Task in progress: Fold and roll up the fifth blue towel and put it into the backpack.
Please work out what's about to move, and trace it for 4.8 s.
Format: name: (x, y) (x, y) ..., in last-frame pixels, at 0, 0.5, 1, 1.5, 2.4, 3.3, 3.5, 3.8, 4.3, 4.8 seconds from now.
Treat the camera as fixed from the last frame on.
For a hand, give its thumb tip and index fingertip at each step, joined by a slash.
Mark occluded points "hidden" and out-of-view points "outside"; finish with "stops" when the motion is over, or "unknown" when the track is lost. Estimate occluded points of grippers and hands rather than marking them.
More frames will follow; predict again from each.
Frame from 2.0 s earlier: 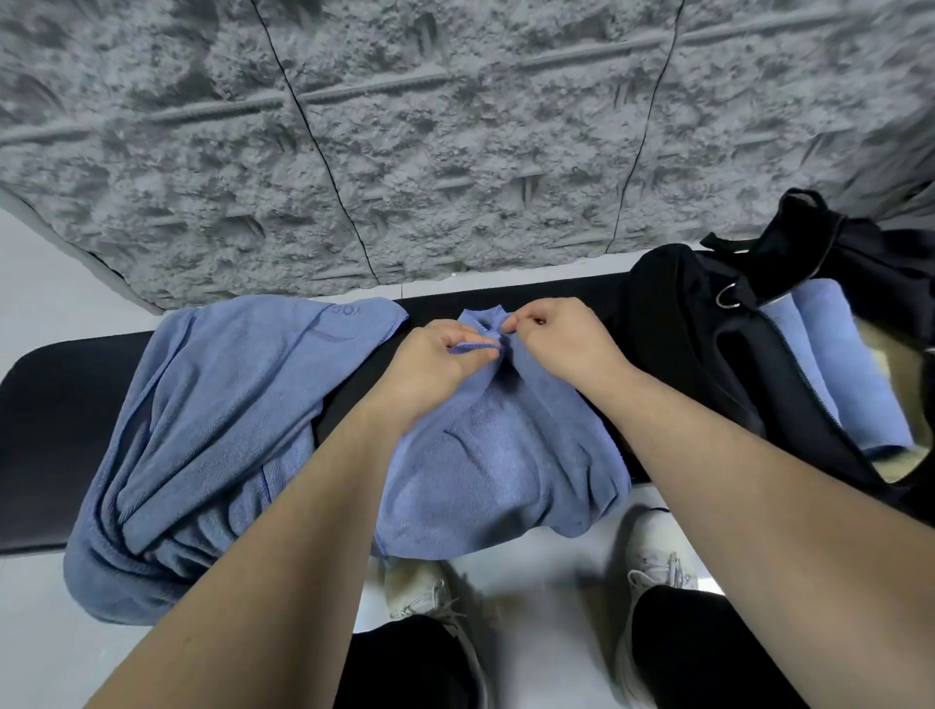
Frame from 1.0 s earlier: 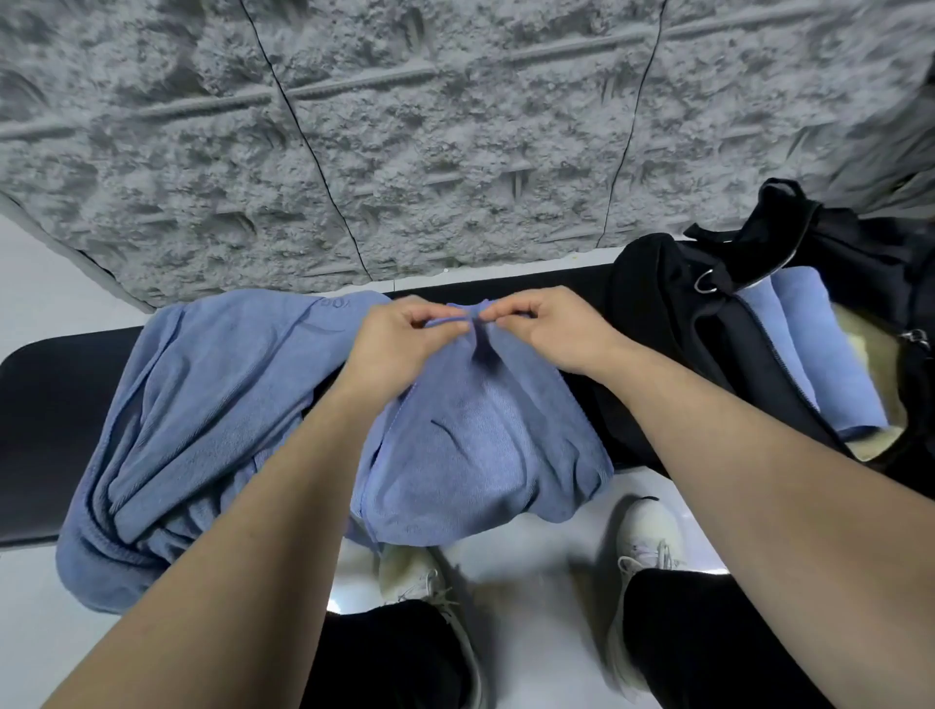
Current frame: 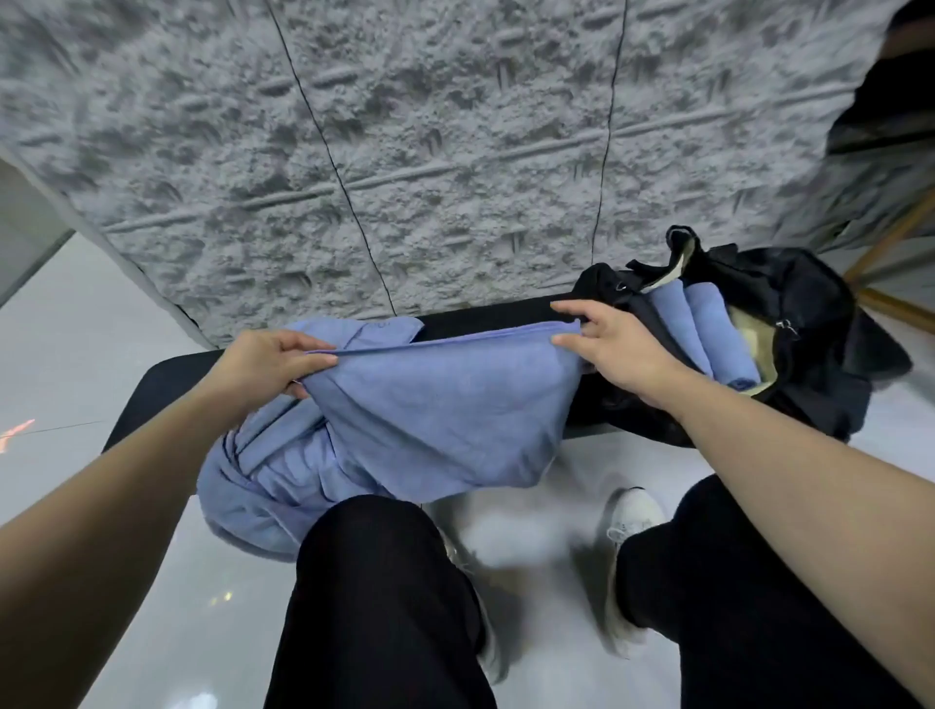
small blue towel: (453, 409) (458, 395) (454, 342) (439, 216) (461, 367) (466, 392) (465, 380) (466, 378) (470, 389) (465, 380)
left hand: (334, 357)/(332, 356) (327, 336)/(327, 341) (318, 252)/(322, 257) (301, 170)/(304, 169) (362, 419)/(365, 420) (376, 345)/(376, 352) (379, 334)/(381, 341) (386, 336)/(390, 340) (489, 333)/(485, 310) (498, 360)/(507, 354)
right hand: (554, 336)/(548, 309) (564, 305)/(586, 303) (554, 217)/(572, 216) (568, 157)/(586, 146) (580, 387)/(584, 385) (569, 342)/(560, 346) (568, 324)/(555, 322) (564, 331)/(551, 333) (529, 327)/(530, 332) (533, 335)/(516, 323)

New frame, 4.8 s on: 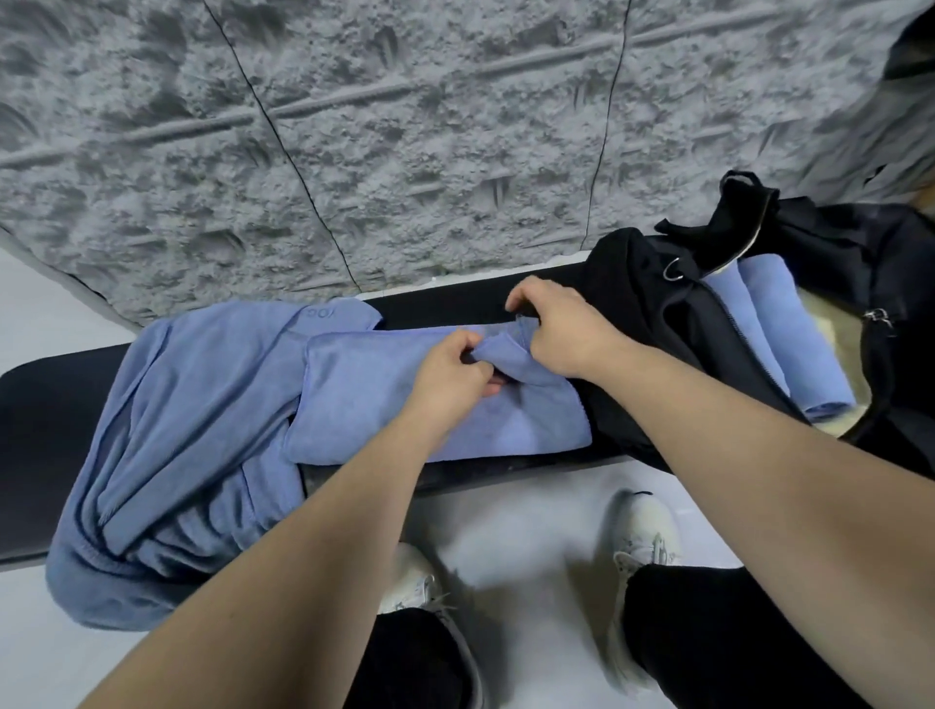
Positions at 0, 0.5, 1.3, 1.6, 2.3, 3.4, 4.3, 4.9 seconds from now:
small blue towel: (438, 395) (435, 394) (436, 396) (436, 396) (453, 398) (443, 398) (441, 429) (471, 419)
left hand: (484, 366)/(496, 359) (486, 358)/(489, 344) (483, 355)/(491, 338) (481, 356)/(491, 340) (492, 318)/(505, 307) (457, 326)/(450, 313) (398, 390)/(392, 415) (394, 324)/(403, 334)
right hand: (532, 329)/(507, 311) (524, 324)/(530, 317) (543, 322)/(522, 335) (533, 325)/(541, 317) (498, 279)/(512, 299) (505, 335)/(489, 292) (488, 380)/(516, 384) (500, 386)/(506, 387)

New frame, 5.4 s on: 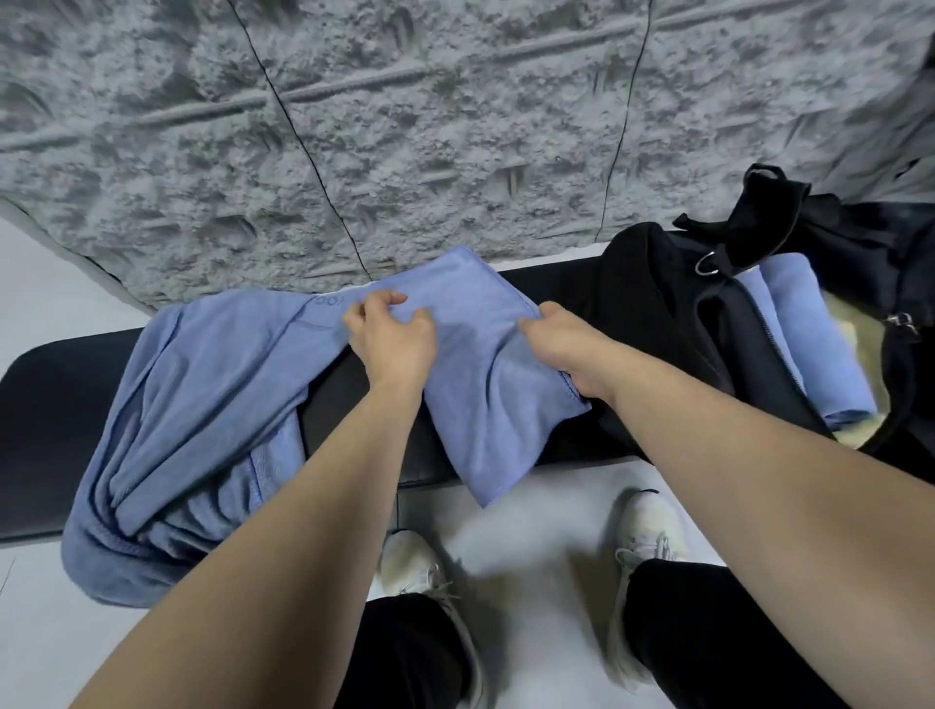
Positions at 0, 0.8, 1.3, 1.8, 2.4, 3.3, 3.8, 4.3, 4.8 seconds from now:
left hand: (414, 312)/(406, 298) (404, 316)/(400, 263) (429, 325)/(434, 299) (426, 309)/(417, 283) (425, 413)/(420, 364) (474, 462)/(487, 430) (457, 450)/(473, 445) (431, 437)/(457, 438) (437, 432)/(457, 438)
right hand: (527, 318)/(525, 330) (506, 352)/(504, 353) (513, 328)/(525, 327) (521, 352)/(527, 346) (572, 428)/(566, 389) (545, 464)/(516, 436) (535, 444)/(517, 445) (536, 426)/(521, 423) (531, 419)/(507, 430)

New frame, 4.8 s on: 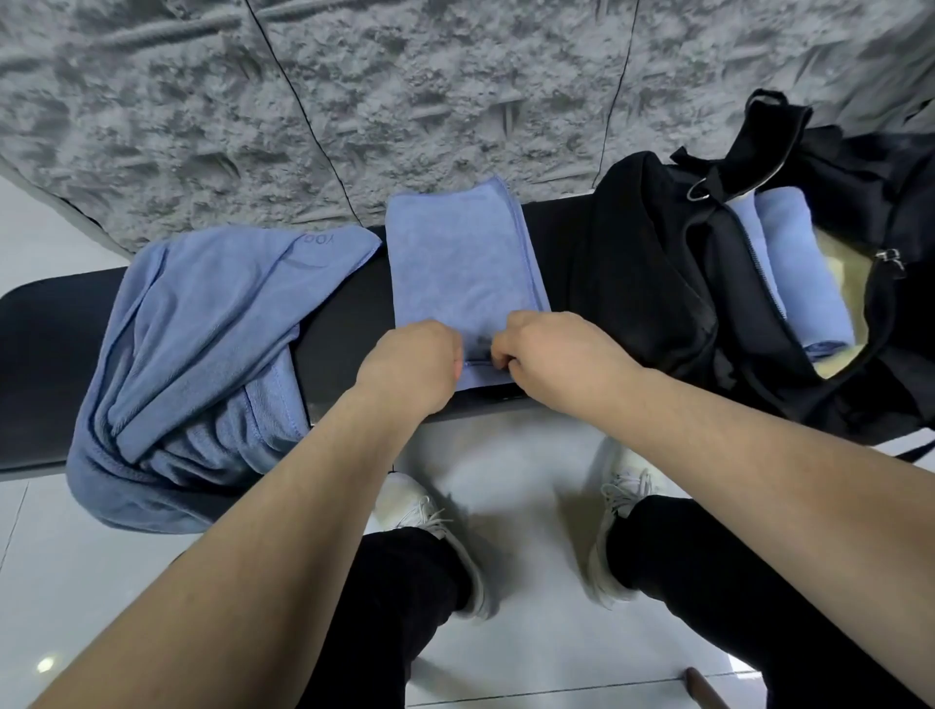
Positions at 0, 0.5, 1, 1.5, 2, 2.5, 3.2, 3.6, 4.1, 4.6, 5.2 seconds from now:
left hand: (428, 366)/(447, 372) (447, 381)/(450, 365) (449, 356)/(447, 354) (420, 347)/(442, 336) (445, 357)/(450, 341) (446, 357)/(454, 341) (444, 359)/(448, 345) (432, 339)/(451, 341) (429, 350)/(450, 329) (467, 360)/(462, 350) (451, 343)/(459, 328)
right hand: (520, 353)/(497, 364) (522, 363)/(496, 360) (520, 344)/(496, 339) (514, 328)/(498, 338) (513, 353)/(500, 337) (524, 346)/(496, 333) (518, 351)/(505, 345) (524, 335)/(494, 338) (539, 367)/(515, 349) (525, 355)/(506, 349) (524, 336)/(511, 323)

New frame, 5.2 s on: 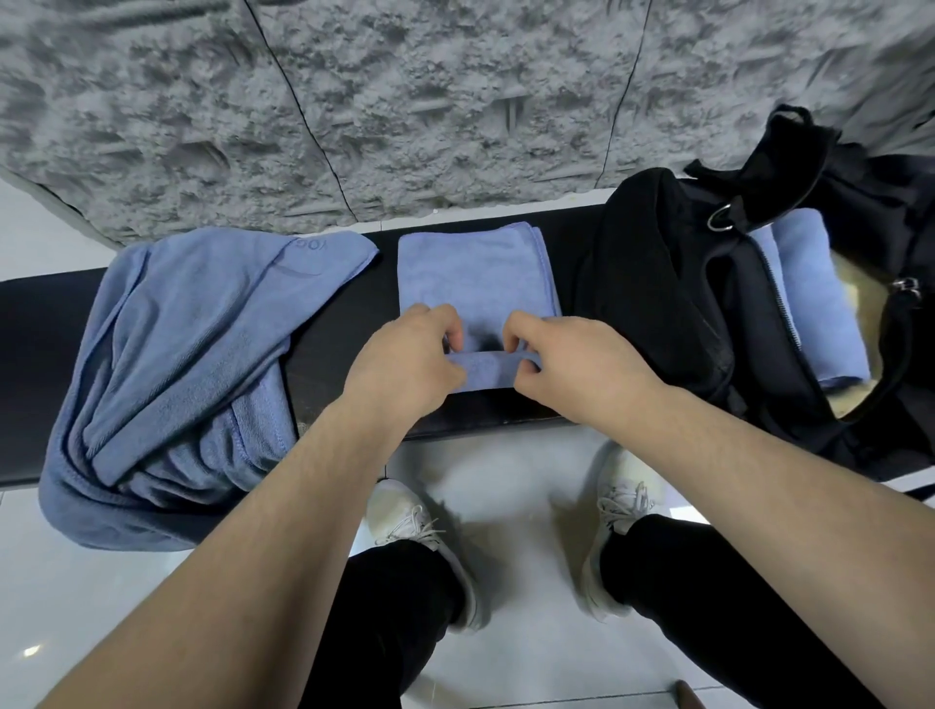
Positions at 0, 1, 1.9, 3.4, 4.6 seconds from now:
small blue towel: (478, 307) (477, 302) (479, 314) (485, 331) (491, 344)
left hand: (451, 365)/(459, 349) (452, 365)/(459, 337) (442, 351)/(462, 345) (448, 348)/(466, 328) (472, 357)/(459, 348)
right hand: (527, 359)/(514, 345) (543, 377)/(516, 356) (527, 360)/(507, 359) (534, 350)/(508, 355) (519, 360)/(522, 345)

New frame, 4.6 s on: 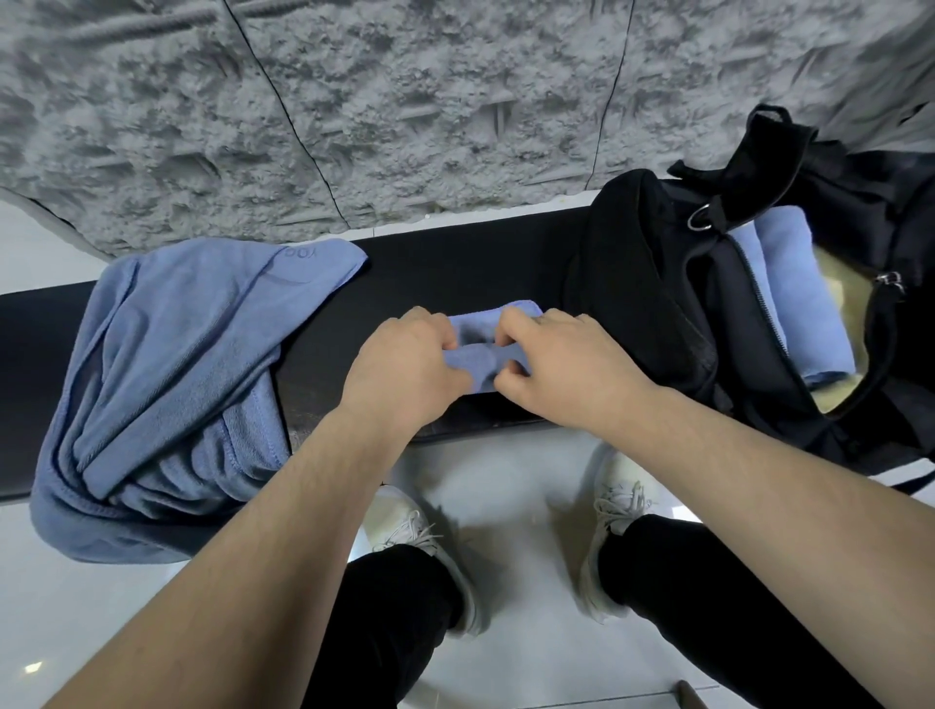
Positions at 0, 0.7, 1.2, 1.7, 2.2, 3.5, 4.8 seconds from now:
small blue towel: (479, 348) (476, 344) (479, 343) (479, 363) (471, 348) (461, 327) (687, 334)
left hand: (461, 360)/(448, 352) (436, 346)/(456, 339) (445, 364)/(457, 321) (462, 362)/(462, 345) (441, 344)/(443, 309) (465, 298)/(392, 265) (711, 182)/(633, 164)
right hand: (507, 363)/(511, 348) (515, 357)/(498, 357) (529, 357)/(493, 326) (516, 360)/(497, 337) (523, 340)/(485, 300) (507, 368)/(490, 305) (724, 261)/(673, 232)

